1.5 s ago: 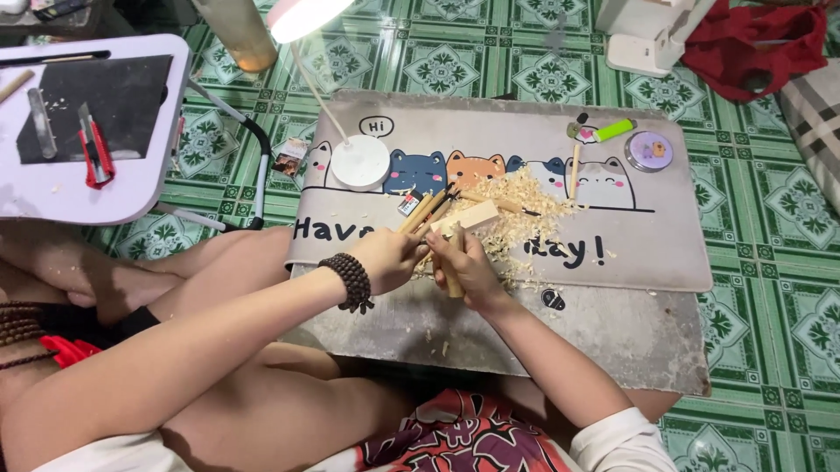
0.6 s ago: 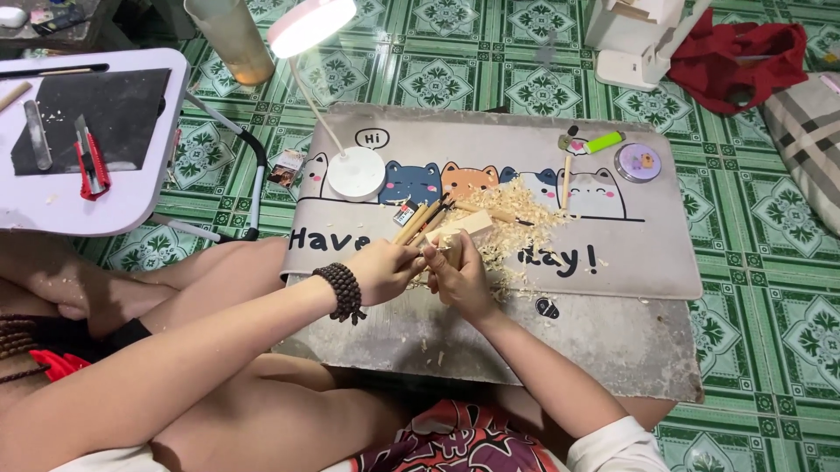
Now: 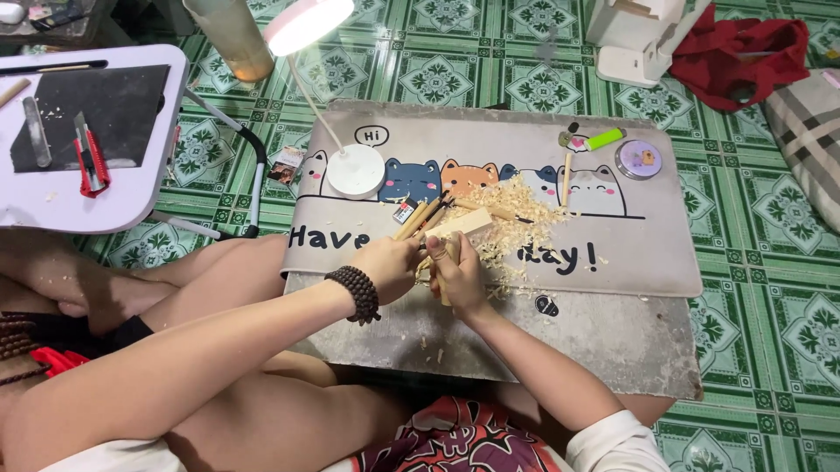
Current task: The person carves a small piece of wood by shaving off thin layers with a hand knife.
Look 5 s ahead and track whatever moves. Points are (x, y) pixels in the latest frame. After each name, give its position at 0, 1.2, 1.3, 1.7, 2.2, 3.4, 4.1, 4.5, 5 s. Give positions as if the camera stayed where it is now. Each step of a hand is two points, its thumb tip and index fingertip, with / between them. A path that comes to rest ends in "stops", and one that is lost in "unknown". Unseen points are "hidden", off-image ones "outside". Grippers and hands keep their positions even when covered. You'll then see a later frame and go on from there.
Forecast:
left hand: (421, 258)/(411, 265) (415, 252)/(408, 257) (415, 253)/(407, 258) (418, 261)/(405, 268) (414, 265)/(411, 268) (426, 255)/(427, 257) (422, 254)/(418, 258) (418, 259)/(409, 263) (416, 256)/(411, 261)

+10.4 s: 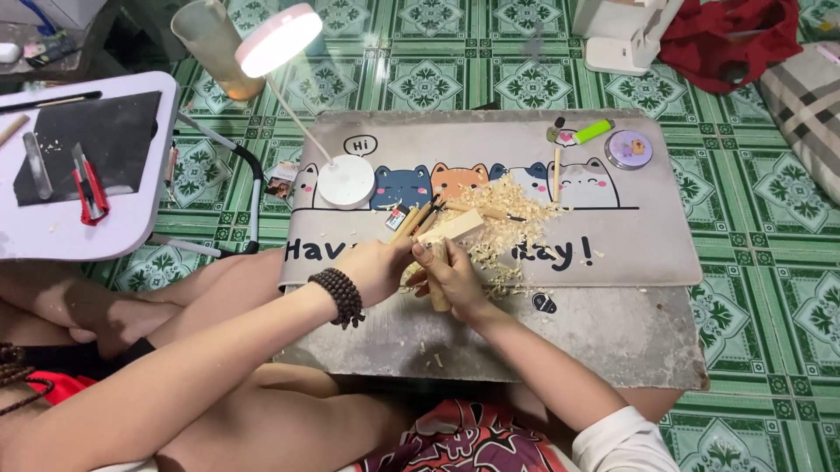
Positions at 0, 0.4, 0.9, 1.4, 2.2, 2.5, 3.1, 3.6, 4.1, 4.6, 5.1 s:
left hand: (412, 257)/(407, 259) (409, 260)/(402, 264) (410, 261)/(407, 265) (409, 262)/(404, 269) (420, 260)/(416, 264) (426, 253)/(422, 273) (413, 261)/(400, 269) (412, 262)/(400, 272) (409, 263)/(401, 275) (404, 266)/(403, 272) (412, 260)/(409, 267)

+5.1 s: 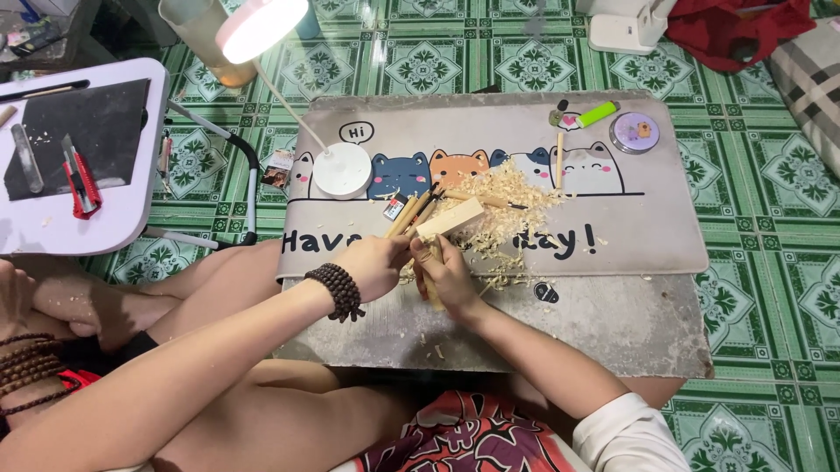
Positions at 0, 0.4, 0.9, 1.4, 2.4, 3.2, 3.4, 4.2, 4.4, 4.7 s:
left hand: (409, 254)/(406, 260) (405, 258)/(405, 266) (396, 263)/(403, 266) (406, 255)/(406, 257) (406, 259)/(403, 267) (410, 258)/(406, 266) (412, 259)/(405, 267) (416, 255)/(410, 273) (418, 251)/(417, 273) (405, 262)/(403, 273)
right hand: (414, 237)/(417, 255) (410, 241)/(416, 249) (412, 242)/(418, 253) (412, 235)/(417, 250) (414, 241)/(420, 247) (415, 236)/(422, 247) (413, 239)/(423, 246) (415, 240)/(420, 248) (420, 238)/(422, 244) (442, 224)/(425, 238)

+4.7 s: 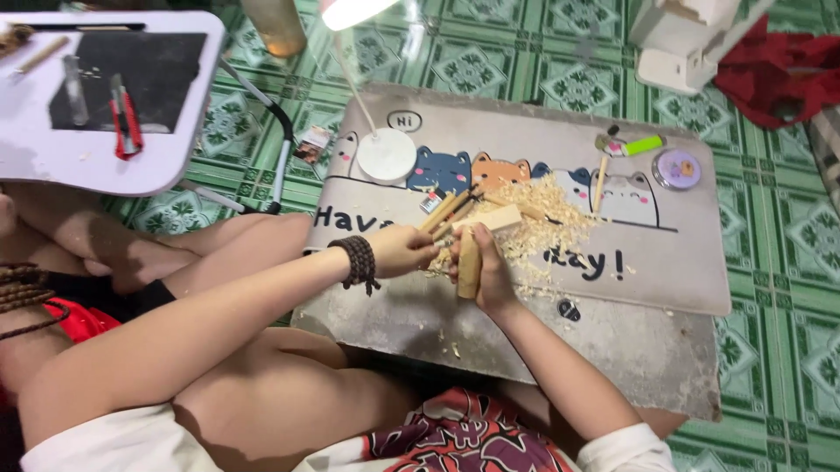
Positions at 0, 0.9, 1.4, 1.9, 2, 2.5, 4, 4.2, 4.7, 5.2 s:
wood-handled carving knife: (437, 237) (408, 248) (413, 230) (442, 236) stops
left hand: (435, 253)/(430, 264) (404, 250)/(393, 255) (416, 225)/(404, 234) (435, 243)/(440, 236) (438, 244)/(445, 234) (439, 240)/(440, 235) (450, 236)/(437, 238) (450, 236)/(432, 240) stops
right hand: (480, 222)/(459, 233) (497, 216)/(471, 239) (504, 214)/(467, 233) (489, 220)/(467, 223) (478, 224)/(467, 222) (449, 241)/(452, 229) (469, 219)/(459, 251) (465, 218)/(461, 246) (461, 225)/(464, 234) (462, 224)/(459, 239)

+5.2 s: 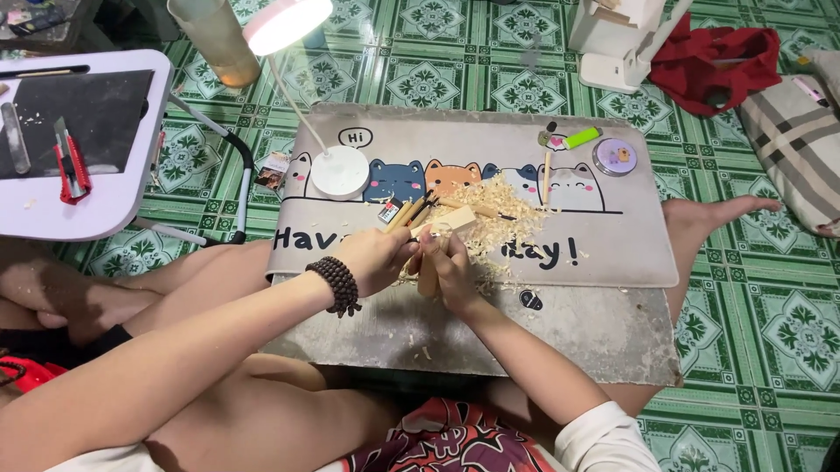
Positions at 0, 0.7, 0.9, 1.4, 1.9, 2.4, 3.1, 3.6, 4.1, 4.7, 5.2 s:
left hand: (413, 250)/(398, 252) (423, 243)/(418, 270) (419, 238)/(416, 268) (415, 248)/(406, 274) (413, 249)/(395, 267) (413, 253)/(402, 255) (418, 255)/(408, 256) (429, 257)/(417, 261) (422, 250)/(409, 253) (417, 251)/(402, 259) (416, 252)/(405, 260)
right hand: (425, 234)/(425, 248) (420, 232)/(417, 244) (424, 231)/(415, 237) (423, 232)/(421, 225) (418, 238)/(420, 241) (426, 237)/(430, 247) (429, 232)/(427, 253) (428, 230)/(426, 252) (432, 229)/(436, 249) (427, 235)/(423, 229) (425, 235)/(420, 225)

